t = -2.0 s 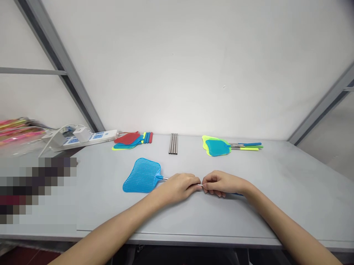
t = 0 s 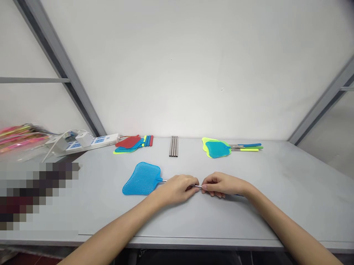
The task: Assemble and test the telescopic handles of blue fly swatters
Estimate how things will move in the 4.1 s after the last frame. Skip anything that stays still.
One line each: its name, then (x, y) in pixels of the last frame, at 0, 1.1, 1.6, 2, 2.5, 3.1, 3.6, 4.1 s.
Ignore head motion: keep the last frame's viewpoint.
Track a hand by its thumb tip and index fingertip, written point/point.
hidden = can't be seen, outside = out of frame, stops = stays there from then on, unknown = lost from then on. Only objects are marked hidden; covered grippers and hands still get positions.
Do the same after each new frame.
blue fly swatter with telescopic metal handle: (150, 180) (149, 180) (149, 180) (149, 179) (150, 175) (152, 167) (154, 164) (154, 163)
left hand: (198, 189)/(195, 194) (200, 189)/(195, 194) (200, 189)/(199, 189) (199, 188)/(198, 190) (197, 184)/(191, 188) (195, 177)/(190, 182) stops
right hand: (203, 188)/(207, 196) (203, 188)/(208, 196) (203, 188)/(208, 196) (202, 186)/(207, 195) (201, 182)/(205, 191) (199, 174)/(201, 182) stops

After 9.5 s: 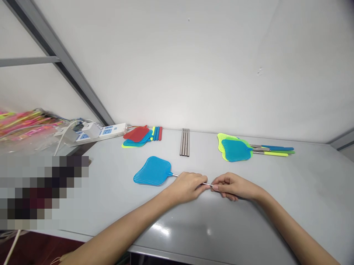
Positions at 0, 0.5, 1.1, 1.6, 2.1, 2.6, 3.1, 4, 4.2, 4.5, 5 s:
blue fly swatter with telescopic metal handle: (160, 172) (160, 172) (160, 172) (160, 172) (160, 172) (160, 172) (160, 172) (154, 131) (151, 121) (149, 121) (144, 118)
left hand: (209, 187)/(202, 188) (210, 187)/(202, 188) (210, 187)/(202, 189) (209, 187)/(202, 188) (209, 187)/(203, 188) (210, 187)/(203, 188) (210, 186)/(203, 188) (210, 141)/(206, 147) (209, 136)/(206, 143) (209, 136)/(201, 141) (204, 135)/(194, 140)
right hand: (214, 188)/(217, 196) (214, 188)/(217, 196) (214, 188)/(217, 196) (214, 189)/(218, 196) (214, 188)/(219, 196) (214, 189)/(218, 196) (214, 188)/(219, 196) (211, 142)/(214, 150) (211, 136)/(215, 146) (212, 135)/(218, 147) (208, 136)/(214, 148)

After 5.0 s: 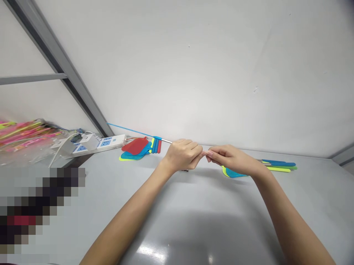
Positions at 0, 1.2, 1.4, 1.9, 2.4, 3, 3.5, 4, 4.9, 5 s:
blue fly swatter with telescopic metal handle: (145, 134) (148, 136) (148, 136) (145, 133) (151, 146) (151, 141) (152, 145) (152, 145) (152, 141) (151, 140)
left hand: (204, 151)/(194, 155) (204, 152)/(194, 155) (204, 151)/(194, 155) (201, 149)/(190, 153) (205, 154)/(194, 161) (206, 157)/(201, 160) (209, 158)/(205, 160) (205, 157)/(208, 160) (209, 158)/(206, 158) (209, 157)/(206, 157)
right hand: (208, 153)/(214, 165) (211, 155)/(218, 165) (211, 155)/(219, 165) (212, 154)/(218, 165) (211, 156)/(215, 165) (211, 159)/(213, 165) (210, 159)/(221, 167) (209, 159)/(223, 165) (214, 158)/(216, 166) (215, 158)/(217, 166)

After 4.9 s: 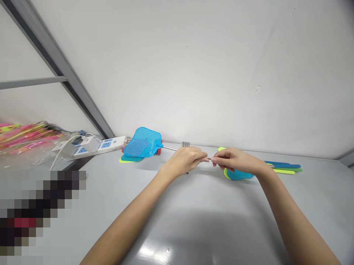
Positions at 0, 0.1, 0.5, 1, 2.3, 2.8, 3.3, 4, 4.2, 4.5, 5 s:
blue fly swatter with telescopic metal handle: (150, 144) (150, 143) (143, 141) (143, 156) (147, 142) (147, 143) (149, 149) (151, 143) (151, 142) (149, 141) (148, 139)
left hand: (209, 161)/(206, 160) (209, 160)/(206, 160) (205, 156)/(200, 157) (215, 166)/(210, 169) (210, 160)/(200, 162) (215, 164)/(202, 165) (216, 165)/(205, 168) (211, 164)/(198, 165) (208, 163)/(195, 163) (206, 160)/(194, 162) (204, 159)/(192, 160)
right hand: (214, 161)/(217, 169) (215, 161)/(217, 169) (220, 160)/(223, 168) (225, 168)/(236, 176) (218, 161)/(218, 171) (220, 164)/(223, 174) (218, 166)/(224, 175) (213, 160)/(222, 173) (212, 160)/(222, 171) (214, 159)/(224, 171) (216, 160)/(226, 170)

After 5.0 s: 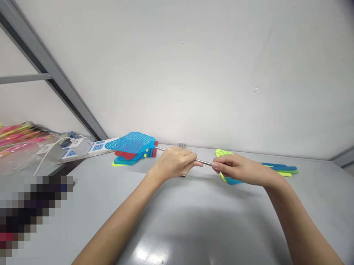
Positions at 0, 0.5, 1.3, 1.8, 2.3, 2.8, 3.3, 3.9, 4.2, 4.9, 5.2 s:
blue fly swatter with telescopic metal handle: (141, 143) (140, 144) (138, 155) (138, 151) (137, 153) (137, 155) (138, 148) (142, 153) (142, 152) (141, 158) (143, 162)
left hand: (202, 163)/(188, 164) (199, 164)/(185, 164) (206, 170)/(201, 175) (206, 169)/(201, 171) (208, 170)/(197, 173) (207, 171)/(196, 175) (197, 169)/(197, 168) (182, 174)/(186, 173) (182, 175)/(185, 172) (183, 176)/(185, 174) (180, 175)/(185, 178)
right hand: (214, 164)/(224, 175) (215, 165)/(223, 175) (209, 171)/(219, 180) (210, 169)/(218, 178) (211, 168)/(219, 180) (212, 169)/(219, 181) (206, 165)/(213, 175) (194, 169)/(200, 178) (194, 168)/(199, 177) (196, 170)/(200, 179) (195, 172)/(199, 181)

